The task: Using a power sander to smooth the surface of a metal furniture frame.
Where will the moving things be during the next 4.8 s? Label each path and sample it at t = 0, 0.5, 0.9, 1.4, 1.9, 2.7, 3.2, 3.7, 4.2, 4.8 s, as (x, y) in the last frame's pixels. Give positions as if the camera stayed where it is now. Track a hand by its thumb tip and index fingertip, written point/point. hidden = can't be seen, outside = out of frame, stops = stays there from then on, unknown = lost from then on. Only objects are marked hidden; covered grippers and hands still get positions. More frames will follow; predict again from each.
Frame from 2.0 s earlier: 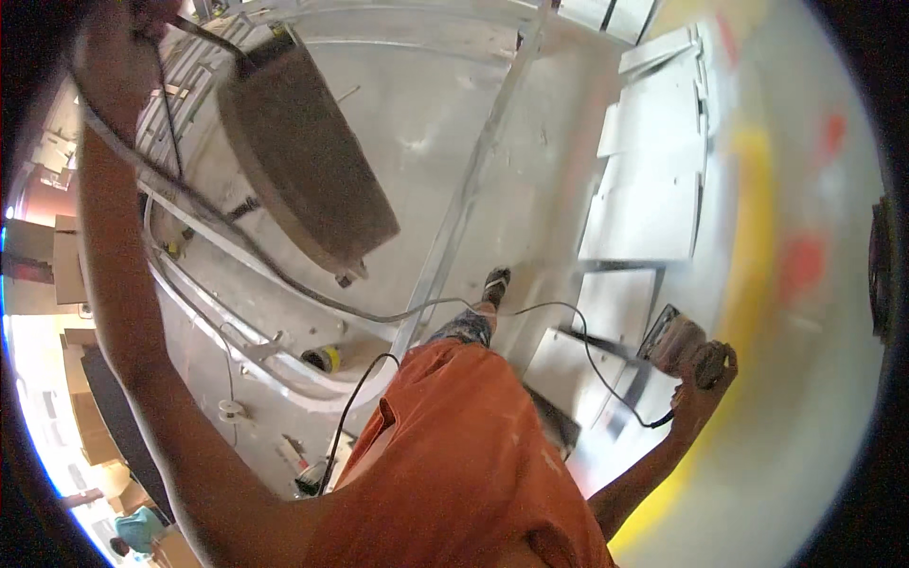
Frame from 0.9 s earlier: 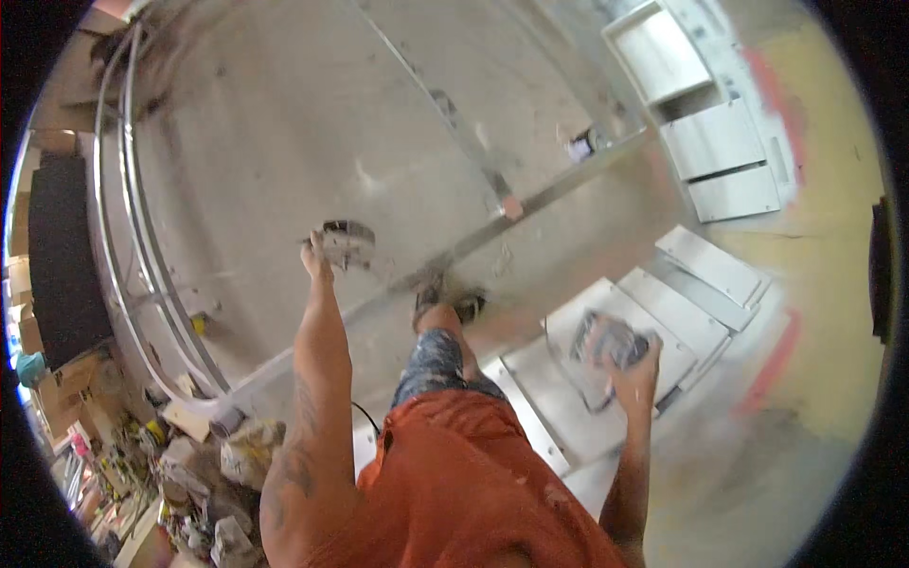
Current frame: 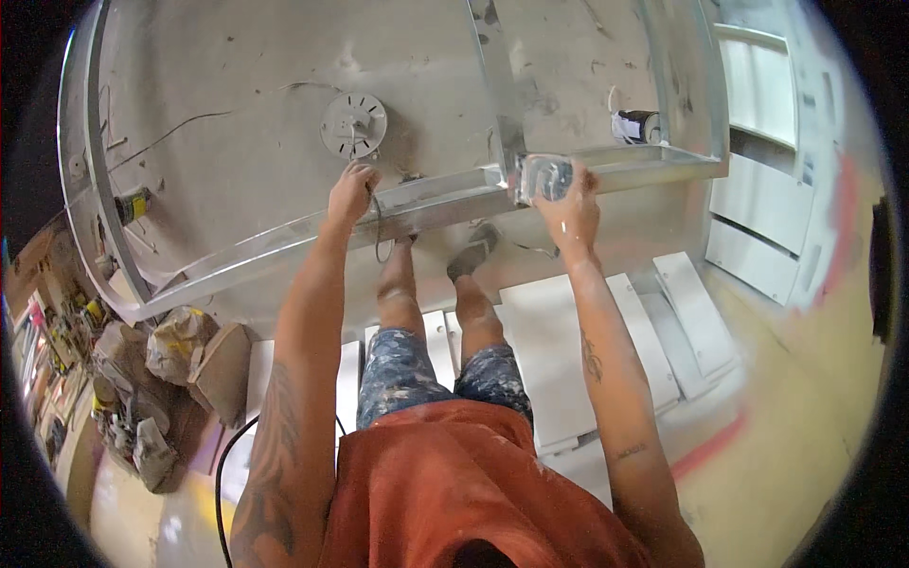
grey and orange power sander: (548, 179) (528, 151) (533, 142) (537, 182) (523, 190) (521, 197) (519, 197) (516, 202) (529, 204) (527, 195)
round extension cord reel: (354, 125) (348, 133) stops
right hand: (537, 188)/(569, 153) (524, 161)/(534, 121) (530, 159)/(528, 121) (561, 199)/(531, 180) (550, 207)/(518, 183) (524, 209)/(533, 165) (522, 208)/(531, 166) (520, 220)/(528, 172) (533, 221)/(540, 176) (537, 212)/(537, 170)

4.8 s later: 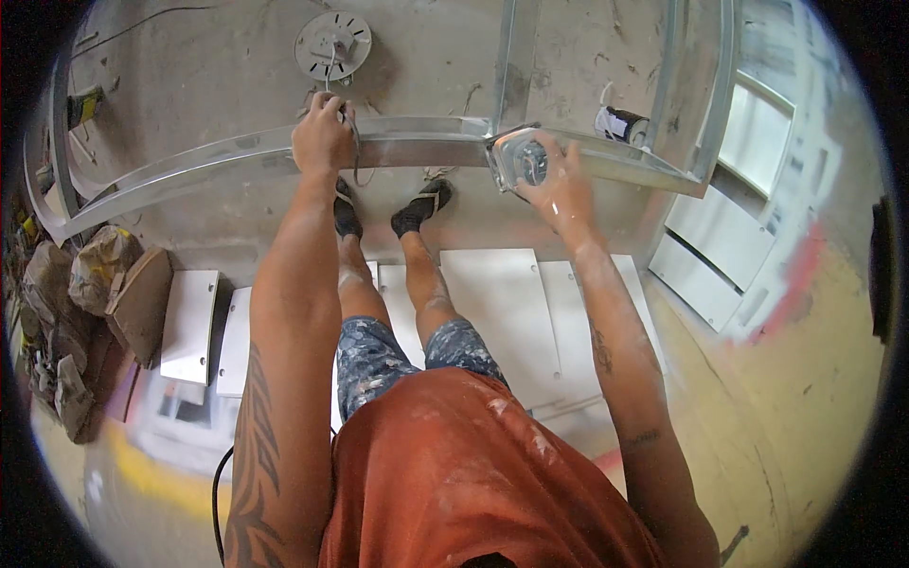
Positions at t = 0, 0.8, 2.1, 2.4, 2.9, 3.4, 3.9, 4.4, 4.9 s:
grey and orange power sander: (520, 158) (515, 159) (468, 113) (447, 105) (466, 99) (477, 110) (516, 119) (527, 144) (519, 158)
round extension cord reel: (334, 45) (333, 45) (320, 73) (319, 77) (318, 84) (317, 92) (323, 74) (327, 68) (333, 63)
right hand: (525, 179)/(538, 136) (514, 179)/(533, 136) (480, 118)/(445, 103) (457, 106)/(421, 97) (477, 97)/(436, 83) (493, 121)/(454, 96) (533, 145)/(514, 106) (554, 167)/(533, 134) (546, 182)/(519, 150)

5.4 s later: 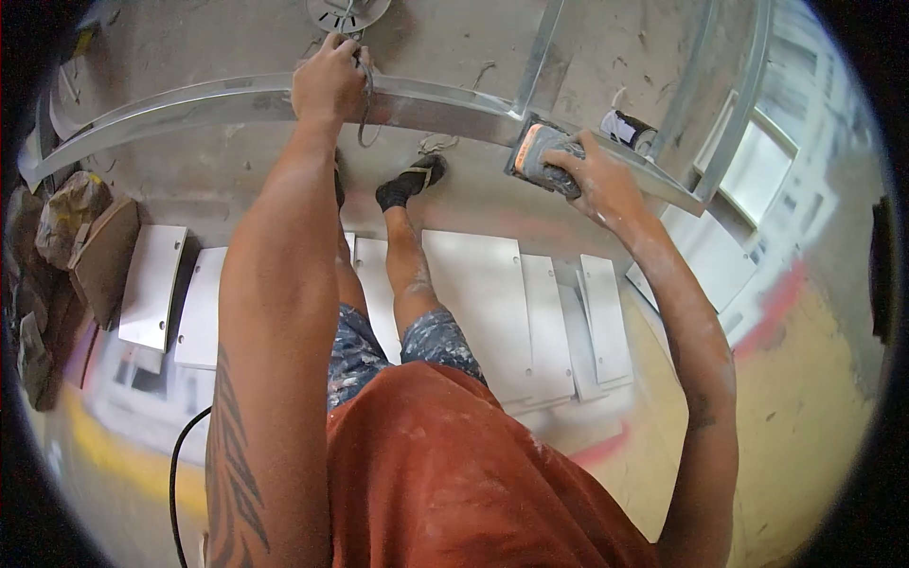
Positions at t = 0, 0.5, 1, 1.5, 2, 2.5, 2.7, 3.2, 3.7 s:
grey and orange power sander: (545, 158) (551, 154) (554, 155) (545, 155) (535, 153) (548, 151) (546, 150) (540, 152) (525, 146)
round extension cord reel: (348, 11) (353, 10) (349, 7) (353, 0) outside outside stops
right hand: (569, 186)/(545, 152) (577, 179)/(547, 147) (580, 182)/(554, 153) (572, 190)/(551, 153) (538, 186)/(558, 142) (549, 173)/(573, 127) (549, 177)/(570, 129) (546, 181)/(562, 133) (530, 180)/(542, 132)

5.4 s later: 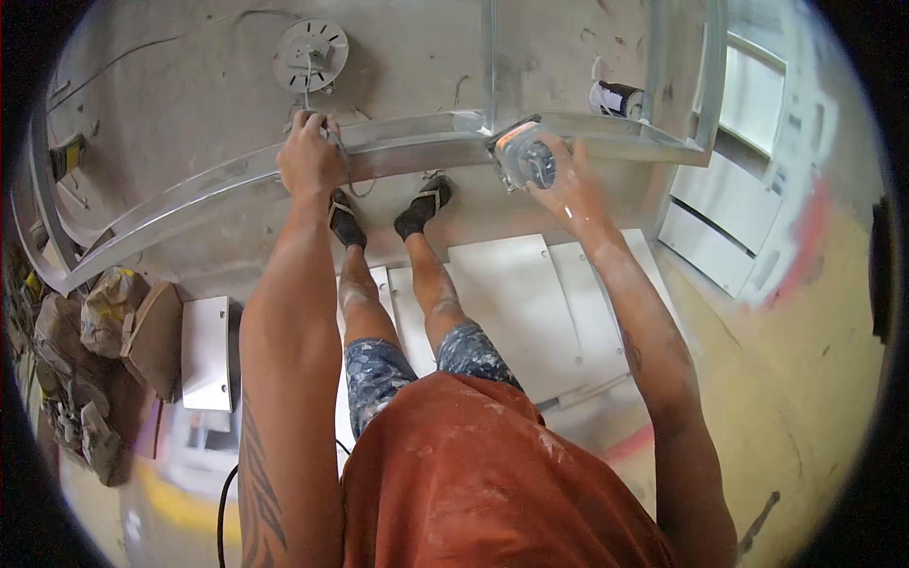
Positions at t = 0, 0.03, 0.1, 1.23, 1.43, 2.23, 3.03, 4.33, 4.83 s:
grey and orange power sander: (523, 155) (521, 157) (520, 163) (533, 164) (552, 149) (551, 131) (550, 119) (554, 101) (554, 94)
right hand: (535, 187)/(544, 139) (534, 186)/(540, 139) (532, 190)/(536, 145) (538, 184)/(552, 141) (553, 165)/(576, 121) (560, 112)/(578, 76) (543, 108)/(553, 74) (571, 84)/(584, 83) (569, 81)/(585, 77)

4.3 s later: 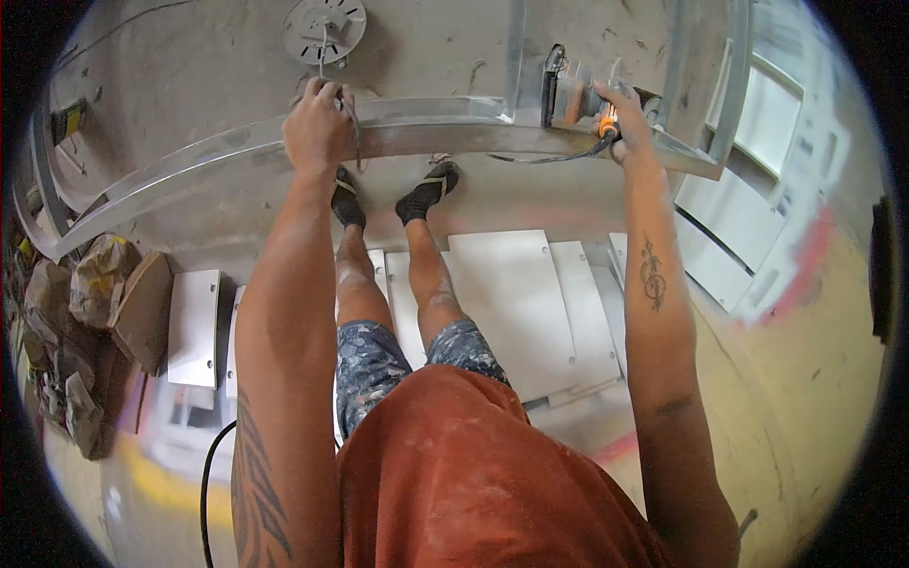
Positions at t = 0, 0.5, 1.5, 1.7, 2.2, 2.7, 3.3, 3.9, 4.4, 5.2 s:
grey and orange power sander: (577, 95) (576, 88) (482, 95) (486, 93) (500, 58) (479, 77) (470, 85) (536, 169) (525, 146) (517, 140)
round extension cord reel: (324, 28) (321, 28) (308, 58) (305, 61) (307, 57) (308, 53) (319, 34) (303, 31) (326, 25) (324, 19)
left hand: (347, 85)/(335, 84) (345, 90)/(336, 88) (343, 80)/(334, 81) (340, 79)/(335, 80) (342, 79)/(334, 79) (336, 84)/(326, 84) (337, 84)/(331, 83) (329, 93)/(322, 93) (339, 93)/(328, 94) (346, 95)/(338, 95)
right hand: (597, 81)/(608, 81) (594, 77)/(609, 75) (511, 106)/(461, 88) (513, 104)/(460, 90) (519, 83)/(477, 47) (506, 73)/(505, 12) (458, 64)/(459, 24) (540, 185)/(560, 129) (524, 170)/(541, 121) (523, 174)/(532, 123)

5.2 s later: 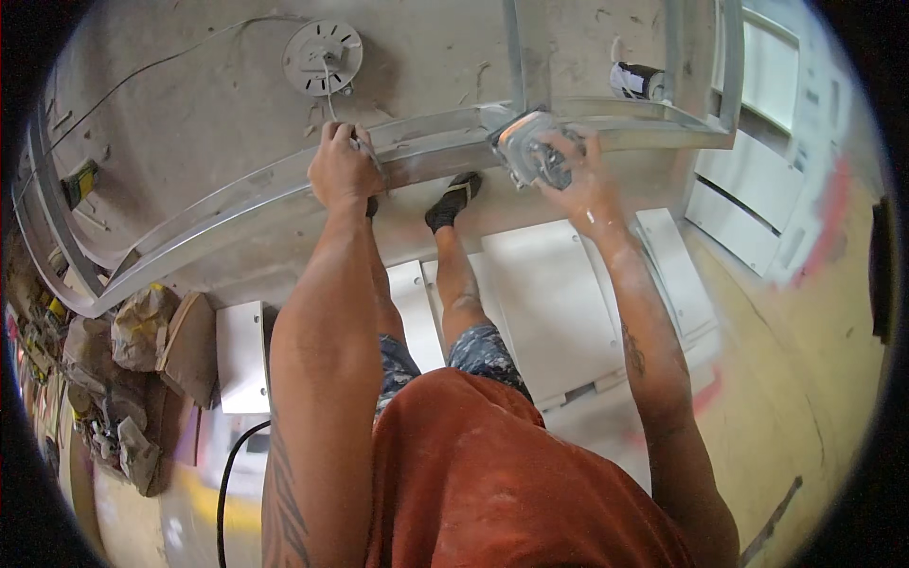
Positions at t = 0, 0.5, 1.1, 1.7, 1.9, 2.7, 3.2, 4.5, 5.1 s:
grey and orange power sander: (533, 151) (540, 165) (549, 167) (551, 163) (604, 148) (550, 169) (532, 181) (537, 190) (543, 175)
right hand: (543, 181)/(544, 132) (547, 196)/(549, 149) (555, 197)/(560, 152) (555, 192)/(568, 153) (594, 170)/(630, 136) (547, 193)/(571, 152) (534, 207)/(550, 165) (535, 218)/(549, 174) (542, 193)/(562, 151)

